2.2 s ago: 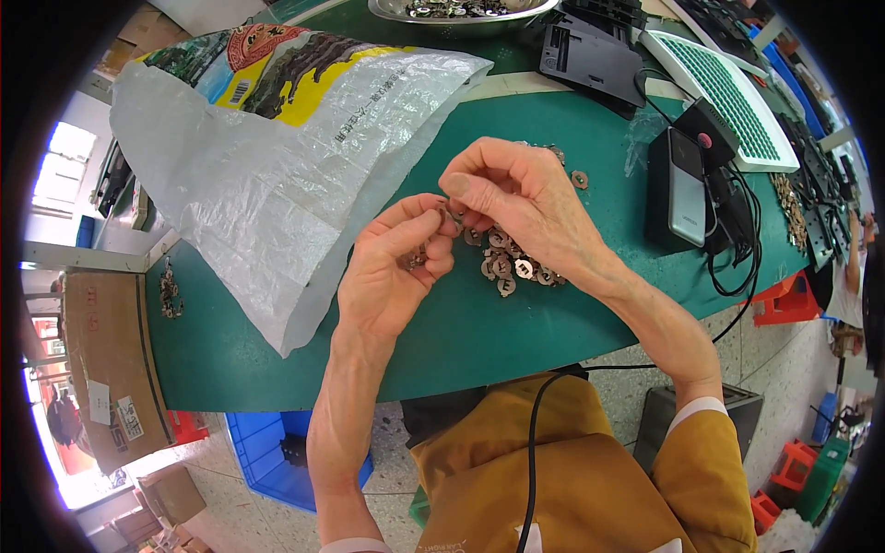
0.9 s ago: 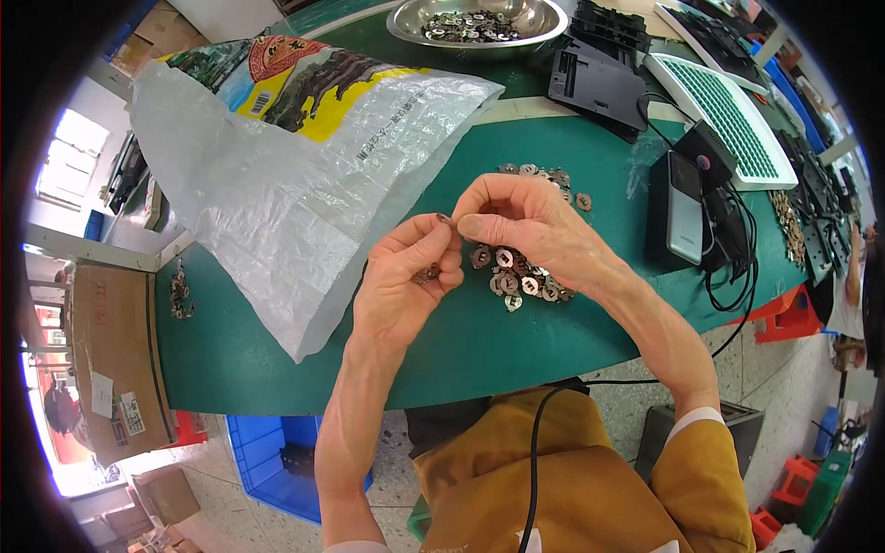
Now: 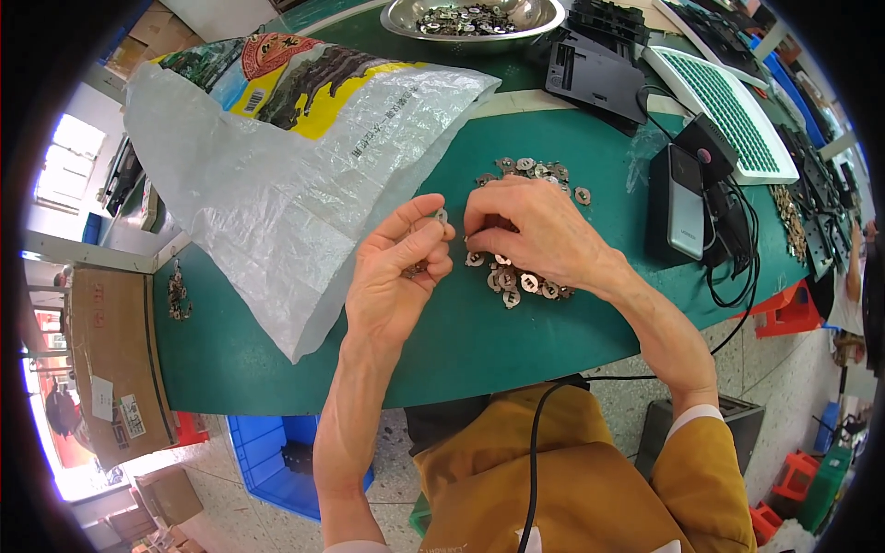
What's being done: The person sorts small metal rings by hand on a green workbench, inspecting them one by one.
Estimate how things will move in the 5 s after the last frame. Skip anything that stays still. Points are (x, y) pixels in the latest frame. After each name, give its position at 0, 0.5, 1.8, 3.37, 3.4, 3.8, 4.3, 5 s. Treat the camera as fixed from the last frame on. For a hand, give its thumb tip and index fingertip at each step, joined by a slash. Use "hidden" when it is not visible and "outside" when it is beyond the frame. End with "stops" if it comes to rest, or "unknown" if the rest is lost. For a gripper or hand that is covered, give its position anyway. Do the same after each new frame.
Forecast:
small metal ring: hidden hidden hidden (457, 238) (458, 238) (472, 228) (452, 226) (450, 219)
left hand: (432, 227)/(436, 211) (423, 220)/(432, 213) (405, 234)/(408, 221) (440, 232)/(445, 226) (441, 232)/(446, 226) (446, 233)/(447, 220) (435, 225)/(438, 223) (428, 222)/(438, 213)
right hand: (481, 243)/(485, 235) (470, 224)/(464, 221) (483, 265)/(479, 252) (469, 232)/(454, 227) (468, 233)/(454, 228) (473, 218)/(470, 221) (468, 221)/(465, 225) (464, 210)/(464, 223)

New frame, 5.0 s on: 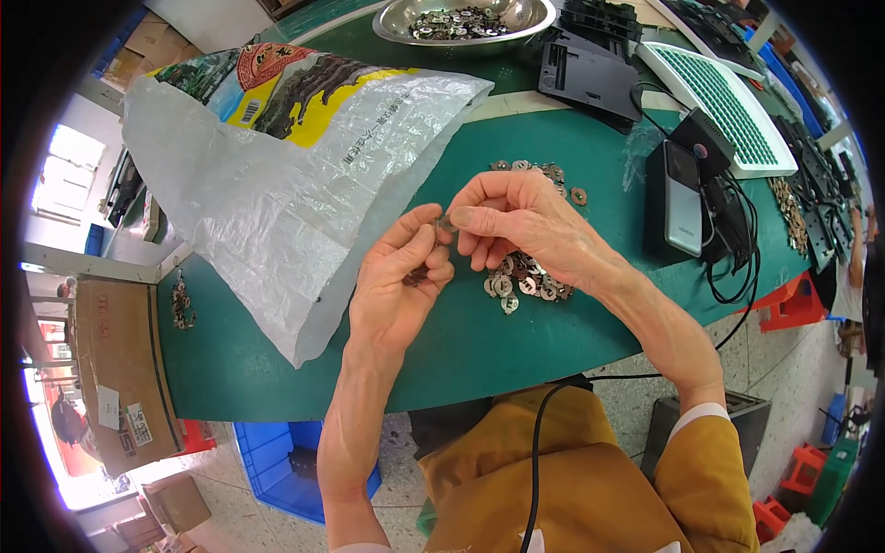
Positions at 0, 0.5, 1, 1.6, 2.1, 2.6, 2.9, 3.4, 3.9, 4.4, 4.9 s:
handful of small metal rings: (416, 275) (415, 274) (407, 259) (402, 266) (423, 282) (424, 281) (428, 280) (425, 272) (424, 279) (414, 264) hidden
small metal ring: hidden hidden (470, 264) (468, 244) (466, 225) (461, 228) (462, 230) (451, 237) (454, 236) hidden hidden
left hand: (425, 226)/(436, 216) (424, 227)/(436, 224) (404, 222)/(414, 221) (409, 225)/(420, 207) (442, 238)/(446, 230) (446, 239)/(447, 232) (441, 233)/(454, 228) (432, 229)/(446, 224) (434, 233)/(446, 231) (417, 214)/(430, 210) outside/(410, 5)
right hand: (460, 213)/(461, 227) (456, 231)/(456, 237) (492, 253)/(489, 240) (478, 271)/(479, 259) (470, 246)/(469, 232) (467, 245)/(462, 231) (463, 249)/(471, 239) (464, 235)/(463, 233) (461, 246)/(470, 250) (482, 201)/(480, 193) (479, 214)/(476, 204)

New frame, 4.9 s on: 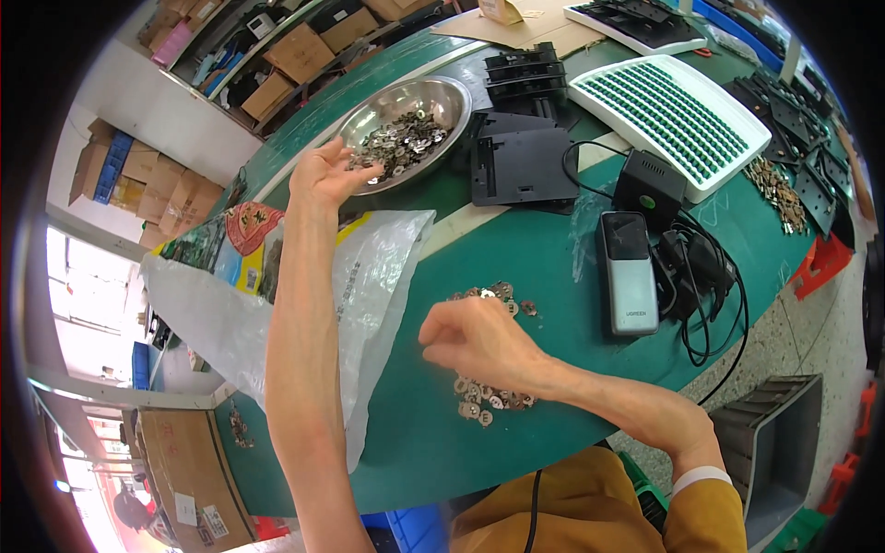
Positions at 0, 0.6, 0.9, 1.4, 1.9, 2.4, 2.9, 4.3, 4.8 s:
left hand: (340, 136)/(348, 140) (376, 247)/(381, 220) (420, 329)/(423, 316) (425, 337)/(425, 320) (439, 350)/(436, 323) (433, 348)/(432, 330) (433, 345)/(431, 329) (425, 343)/(431, 322) (425, 343)/(430, 320)
right hand: (440, 352)/(438, 341) (464, 326)/(462, 310) (484, 369)/(471, 350) (475, 352)/(468, 336) (457, 358)/(456, 340) (456, 350)/(454, 334) (452, 348)/(452, 338) (433, 336)/(435, 332) (442, 343)/(440, 333)

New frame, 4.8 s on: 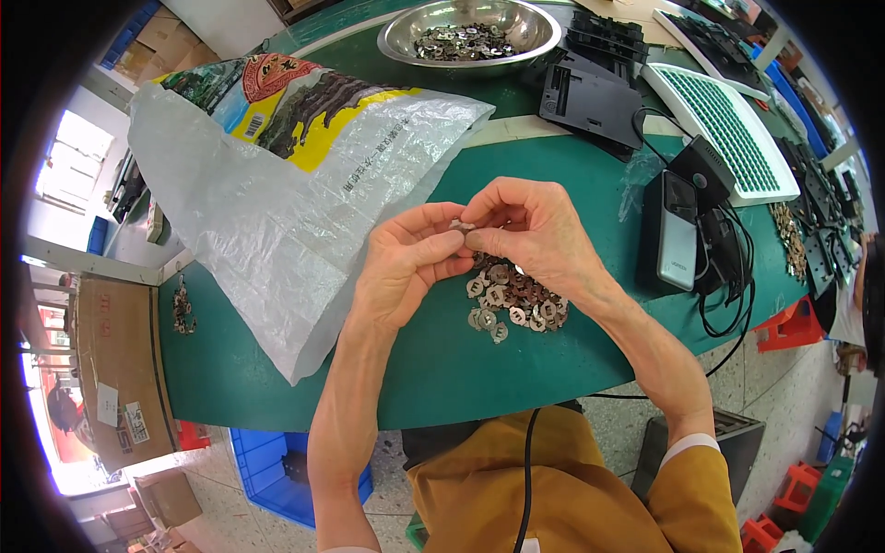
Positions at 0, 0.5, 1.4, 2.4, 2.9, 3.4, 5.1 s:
small bunch of metal rings: hidden hidden (458, 234) (429, 221) (440, 223) (458, 238) (471, 227)
small metal ring: (460, 227) (441, 218) hidden hidden hidden hidden hidden
left hand: (450, 232)/(459, 211) (430, 216)/(438, 203) (450, 225)/(457, 213) (416, 208)/(424, 210) (439, 219)/(446, 206) (468, 243)/(465, 225) (467, 226)/(479, 210)
right hand: (472, 236)/(473, 226) (482, 267)/(478, 251) (478, 229)/(476, 227) (485, 267)/(485, 256) (491, 254)/(485, 245) (483, 221)/(481, 216) (481, 219)/(473, 199)

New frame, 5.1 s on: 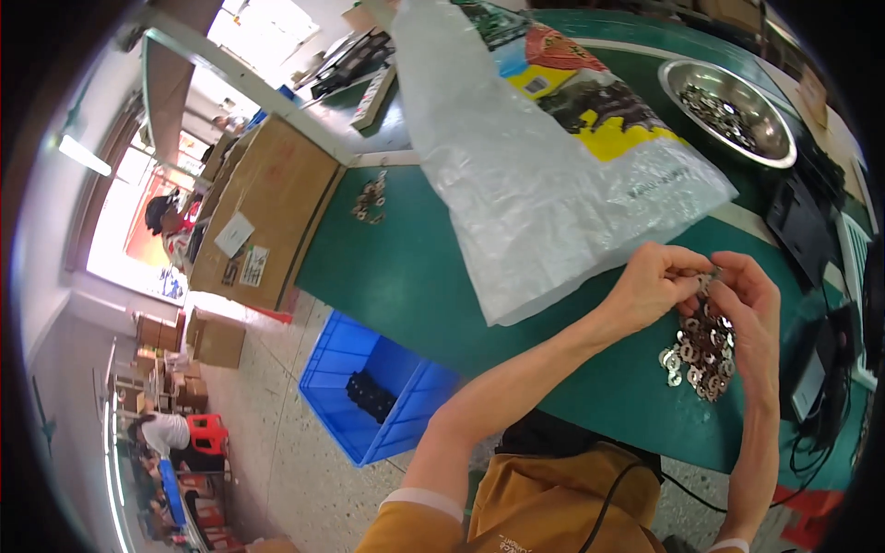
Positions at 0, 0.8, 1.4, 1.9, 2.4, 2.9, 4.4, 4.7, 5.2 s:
small bunch of metal rings: (700, 283) (706, 288) (692, 282) (668, 246) (664, 262) (698, 290) (694, 291) (693, 292) (687, 284)
left hand: (697, 282)/(709, 274) (704, 274)/(703, 273) (690, 262)/(702, 274) (660, 223)/(673, 240) (674, 238)/(678, 251) (696, 279)/(697, 277) (689, 273)/(692, 271) stops
right hand: (713, 283)/(712, 263) (728, 281)/(729, 267) (709, 288)/(710, 276) (683, 328)/(690, 315) (702, 297)/(701, 289) (715, 286)/(712, 279) (703, 297)/(701, 295) (703, 301)/(703, 300) (704, 296)/(703, 289)

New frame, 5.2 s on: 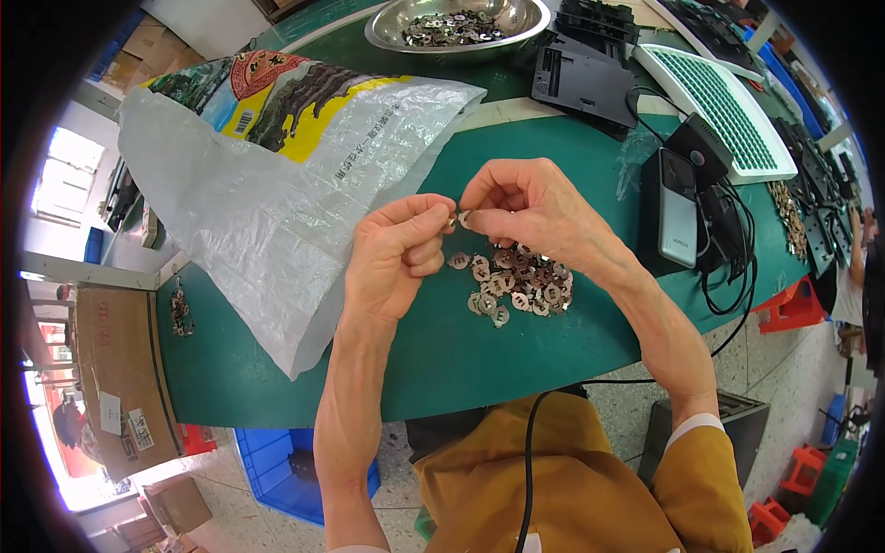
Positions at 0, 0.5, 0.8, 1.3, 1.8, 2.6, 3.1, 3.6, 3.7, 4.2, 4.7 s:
small bunch of metal rings: (451, 221) (445, 214) (449, 216) (447, 218) (445, 221) (435, 224) (413, 212) (405, 220) (406, 218) (422, 230) (421, 234)
small metal ring: (459, 260) (459, 260) (459, 260) (459, 260) (459, 260) (459, 260) (459, 260) (460, 239) (460, 234) (461, 210) (445, 212)
left hand: (438, 208)/(447, 206) (434, 206)/(449, 205) (438, 205)/(459, 210) (438, 195)/(458, 212) (437, 196)/(460, 208) (429, 197)/(451, 201) (410, 191)/(425, 197) (397, 195)/(414, 199) (398, 192)/(414, 199) (427, 200)/(440, 203) (426, 195)/(434, 204)
right hand: (476, 221)/(474, 214) (471, 217)/(464, 214) (469, 216)/(466, 215) (471, 209)/(473, 206) (467, 221)/(467, 210) (478, 202)/(468, 184) (473, 212)/(466, 194) (460, 270)/(463, 261) (462, 263)/(466, 256) (475, 203)/(472, 207) (466, 217)/(464, 216)

